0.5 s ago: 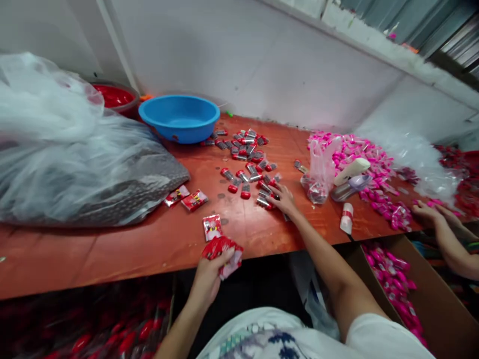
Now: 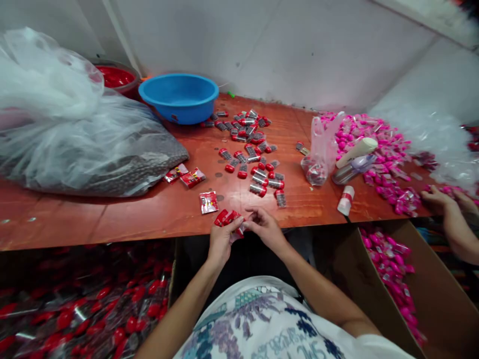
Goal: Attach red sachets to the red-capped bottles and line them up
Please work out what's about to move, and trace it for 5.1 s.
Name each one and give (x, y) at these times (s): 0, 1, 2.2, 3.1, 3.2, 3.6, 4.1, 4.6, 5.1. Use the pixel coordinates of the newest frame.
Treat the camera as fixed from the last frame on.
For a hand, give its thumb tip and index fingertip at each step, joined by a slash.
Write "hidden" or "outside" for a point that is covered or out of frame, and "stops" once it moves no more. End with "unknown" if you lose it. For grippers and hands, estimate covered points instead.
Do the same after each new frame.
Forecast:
stack of red sachets: (229, 222) (240, 214) (246, 211) (246, 209) (246, 209) (243, 213) (249, 209) (244, 212) (246, 211)
red-capped bottle: (280, 197) (270, 217) (270, 218) (269, 218) (269, 217) (268, 219) (264, 215) (258, 215) (258, 215)
left hand: (244, 219)/(238, 218) (250, 208)/(245, 206) (267, 218)/(256, 213) (260, 208)/(250, 204) (262, 210)/(251, 203) (264, 221)/(250, 200) (268, 218)/(261, 213) (257, 209)/(251, 209) (262, 212)/(255, 211)
right hand: (245, 224)/(245, 211) (266, 222)/(264, 209) (269, 227)/(263, 212) (269, 226)/(267, 209) (269, 225)/(266, 209) (268, 229)/(263, 211) (268, 222)/(266, 212) (267, 223)/(262, 209) (265, 225)/(264, 211)

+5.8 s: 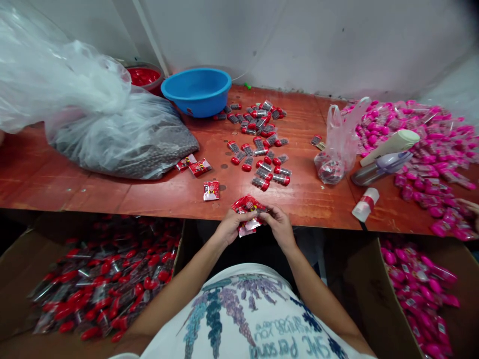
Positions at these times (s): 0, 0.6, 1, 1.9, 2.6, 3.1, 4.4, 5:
stack of red sachets: (245, 214) (235, 206) (225, 203) (225, 207) (219, 199) (226, 197) (238, 196) (243, 201)
red-capped bottle: (257, 207) (299, 198) stops
red-capped bottle: (260, 183) (260, 183) (256, 182) (245, 207) (245, 209) (248, 210) (255, 201) (291, 197)
left hand: (258, 214)/(255, 208) (246, 204)/(242, 201) (232, 198)/(227, 196) (231, 195)/(228, 195) (236, 201)/(228, 197) (245, 206)/(238, 195) (254, 203)/(249, 197) (253, 200)/(248, 198)
right hand: (264, 213)/(262, 205) (248, 206)/(244, 197) (252, 187)/(253, 181) (245, 212)/(246, 197) (246, 217)/(244, 200) (247, 217)/(250, 207) (256, 210)/(256, 198) (265, 205)/(267, 193)

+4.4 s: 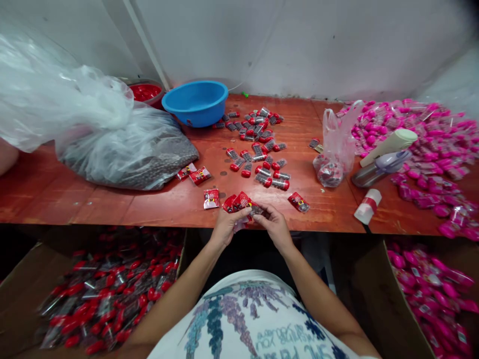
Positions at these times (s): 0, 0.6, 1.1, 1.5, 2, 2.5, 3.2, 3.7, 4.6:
red-capped bottle: (253, 207) (289, 202) stops
red-capped bottle: (264, 179) (264, 179) (261, 177) (253, 198) (256, 201) (253, 206) (254, 207) (254, 207) (276, 199)
left hand: (252, 210)/(247, 204) (252, 206)/(247, 205) (236, 199)/(232, 196) (230, 196)/(226, 195) (233, 197)/(229, 194) (236, 198)/(232, 195) (248, 208)/(235, 192) (251, 206)/(241, 191) (250, 205)/(247, 203)
right hand: (255, 216)/(254, 204) (265, 211)/(266, 199) (259, 180)/(263, 175) (252, 201)/(248, 194) (253, 206)/(256, 192) (249, 212)/(250, 196) (254, 212)/(253, 202) (253, 213)/(255, 202) (280, 207)/(282, 201)

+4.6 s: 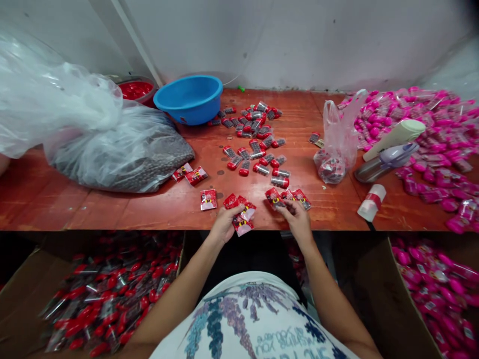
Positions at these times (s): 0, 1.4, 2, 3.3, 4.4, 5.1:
stack of red sachets: (240, 211) (224, 211) (220, 208) (230, 204) (235, 206) (231, 215)
red-capped bottle: (280, 182) (248, 199) (240, 209) (251, 211) (254, 214) (272, 200)
left hand: (248, 207)/(244, 204) (225, 196)/(223, 198) (229, 199)/(222, 198) (249, 211)/(238, 193) (252, 216)/(245, 193) (237, 200)/(233, 199)
right hand: (279, 207)/(281, 200) (248, 207)/(249, 191) (249, 217)/(242, 204) (251, 219)/(254, 201) (258, 225)/(255, 207) (268, 210)/(268, 198)

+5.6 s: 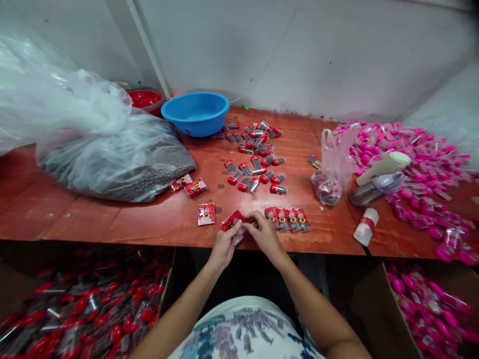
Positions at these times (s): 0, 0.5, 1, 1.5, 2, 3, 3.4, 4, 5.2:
stack of red sachets: (234, 224) (221, 218) (215, 222) (227, 223) (230, 225) (227, 220) (232, 218) (232, 219) (231, 225)
red-capped bottle: (254, 185) (254, 185) (250, 203) (251, 225) (255, 225) (249, 227) (255, 228) (252, 226) (246, 229)
left hand: (240, 220)/(240, 217) (226, 213)/(222, 210) (223, 213)/(220, 211) (235, 215)/(232, 214) (236, 214)/(234, 215) (240, 215)/(234, 215) (247, 224)/(239, 218) (248, 231)/(242, 213) (249, 233)/(245, 228)
right hand: (245, 223)/(245, 219) (245, 194)/(245, 192) (250, 207)/(249, 193) (250, 233)/(249, 212) (255, 233)/(256, 213) (251, 236)/(250, 216) (253, 236)/(252, 223) (253, 235)/(253, 225) (245, 239)/(246, 221)

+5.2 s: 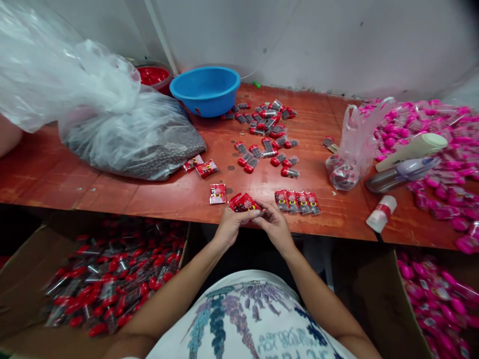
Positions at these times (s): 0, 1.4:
red-capped bottle: (256, 208) (268, 206)
red-capped bottle: (290, 173) (269, 192)
left hand: (259, 212)/(255, 208) (245, 198)/(238, 195)
right hand: (255, 218)/(256, 201) (273, 200)/(271, 193)

